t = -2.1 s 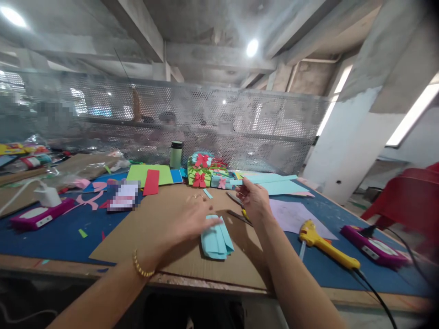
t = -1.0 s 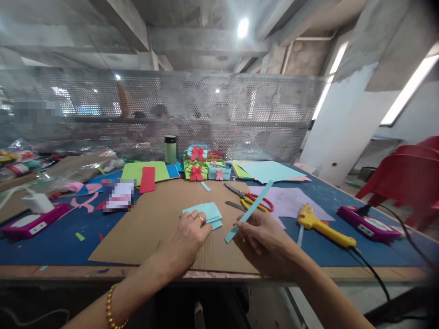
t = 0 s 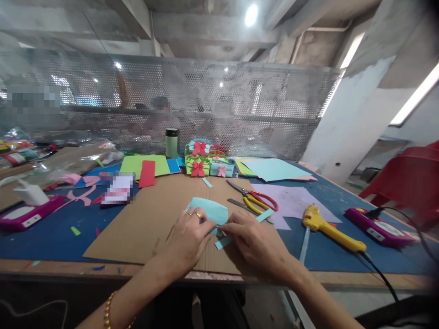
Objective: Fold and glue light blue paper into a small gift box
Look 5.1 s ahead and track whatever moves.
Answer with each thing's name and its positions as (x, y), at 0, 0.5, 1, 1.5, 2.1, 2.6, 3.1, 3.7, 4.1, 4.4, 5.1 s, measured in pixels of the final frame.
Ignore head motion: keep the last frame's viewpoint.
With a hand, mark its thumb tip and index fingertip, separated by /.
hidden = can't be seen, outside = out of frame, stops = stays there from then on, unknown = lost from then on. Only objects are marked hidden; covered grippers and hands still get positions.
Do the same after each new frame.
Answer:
folded light blue paper box: (208, 214) (211, 218) (208, 219) (206, 220) (198, 218) stops
yellow hot glue gun: (324, 227) (319, 222) (325, 226) (325, 226) (318, 223) (297, 219) (239, 228) (237, 228) (235, 227) (238, 227) (283, 222)
left hand: (208, 232)/(214, 230) (208, 231)/(215, 234) (206, 235)/(213, 237) (202, 239)/(211, 239) (199, 232)/(205, 234) (199, 232)/(204, 235) (197, 234)/(202, 237) stops
right hand: (230, 229)/(217, 232) (306, 216)/(297, 213) (232, 236)/(222, 234) (266, 224)/(251, 216) (323, 228)/(329, 233) (311, 235)/(299, 237) (248, 234)/(235, 233) (246, 236)/(233, 232) (243, 235)/(230, 235) (247, 235)/(233, 233) (293, 229)/(284, 243)

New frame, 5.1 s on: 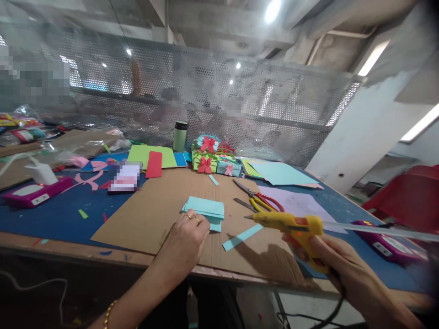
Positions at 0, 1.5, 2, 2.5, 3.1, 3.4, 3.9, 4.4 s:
long light blue paper strip: (248, 233) (229, 235) (224, 227) (221, 227) (282, 242) stops
yellow hot glue gun: (296, 228) (331, 229) stops
left hand: (204, 228)/(207, 235) (208, 229)/(207, 234) (206, 229)/(207, 233) (205, 231)/(216, 225) stops
right hand: (307, 236)/(292, 249) (242, 236)/(244, 244) (231, 224)/(229, 229) (229, 225)/(226, 228) (229, 226)/(226, 228) (230, 226)/(225, 228) (229, 225)/(226, 227) (230, 224)/(230, 228)

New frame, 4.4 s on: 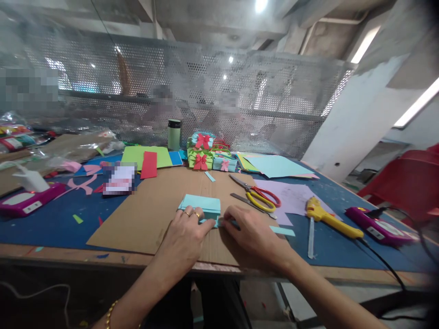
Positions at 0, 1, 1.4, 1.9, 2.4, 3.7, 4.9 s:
folded light blue paper box: (201, 207) (201, 207) (201, 207) (200, 208) (202, 208) (244, 307) outside
long light blue paper strip: (278, 230) (272, 232) (271, 232) (271, 232) (247, 229) (270, 194) (287, 218)
left hand: (203, 227)/(213, 223) (199, 225)/(206, 227) (200, 226)/(205, 230) (200, 225)/(205, 229) (204, 224)/(209, 227) (251, 266)/(241, 268) (261, 309)/(241, 298)
right hand: (227, 219)/(227, 222) (225, 232)/(215, 227) (224, 232)/(213, 227) (224, 232)/(218, 232) (256, 231)/(239, 222) (251, 250)/(252, 254) (253, 270)/(257, 289)

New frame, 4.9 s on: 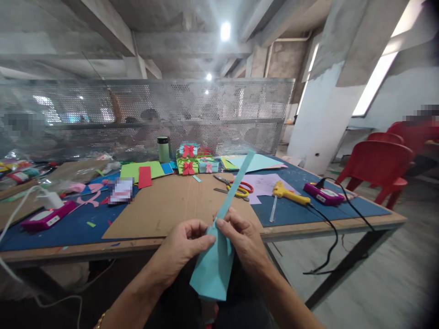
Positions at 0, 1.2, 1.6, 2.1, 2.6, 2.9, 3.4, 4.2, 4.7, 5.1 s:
folded light blue paper box: (213, 267) (203, 261) (201, 262) (201, 263) (200, 260) (201, 262) (199, 266) (205, 266) (202, 262) (203, 262)
long light blue paper strip: (235, 186) (225, 190) (224, 190) (226, 188) (214, 189) (212, 192) (212, 194) (210, 193) (210, 192) (217, 188)
left hand: (219, 236)/(213, 240) (215, 233)/(200, 239) (213, 235)/(198, 239) (214, 235)/(196, 239) (209, 234)/(199, 237) (206, 233)/(198, 241) (207, 237)/(194, 244) (203, 232)/(201, 244) (205, 240)/(198, 242) (208, 239)/(201, 245)
right hand: (217, 220)/(223, 234) (210, 222)/(218, 237) (208, 222)/(218, 237) (206, 223)/(212, 237) (204, 229)/(209, 234) (204, 229)/(210, 237) (204, 231)/(210, 241) (205, 231)/(214, 240) (212, 220)/(211, 233) (206, 219)/(214, 227)

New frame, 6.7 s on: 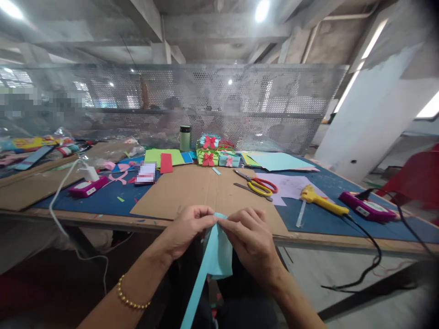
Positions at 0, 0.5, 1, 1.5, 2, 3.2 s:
folded light blue paper box: (219, 249) (222, 227) (222, 227) (217, 221) (219, 224) (221, 265)
long light blue paper strip: (200, 279) (210, 261) (214, 259) (212, 261) (212, 266) (246, 230)
left hand: (224, 218)/(216, 226) (220, 207)/(216, 213) (220, 208)/(216, 214) (212, 199)/(209, 205) (216, 204)/(208, 212) (227, 237)/(220, 246)
right hand: (229, 225)/(217, 223) (213, 243)/(219, 253) (216, 243)/(223, 256) (223, 241)/(223, 247) (221, 255)/(208, 243) (237, 231)/(234, 241)

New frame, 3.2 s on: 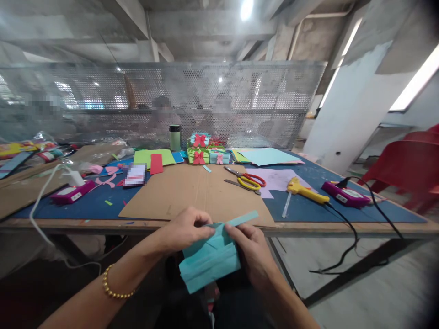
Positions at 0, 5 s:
folded light blue paper box: (209, 259) (199, 201)
long light blue paper strip: (233, 223) (214, 183)
left hand: (215, 231)/(208, 240) (205, 187)/(197, 191)

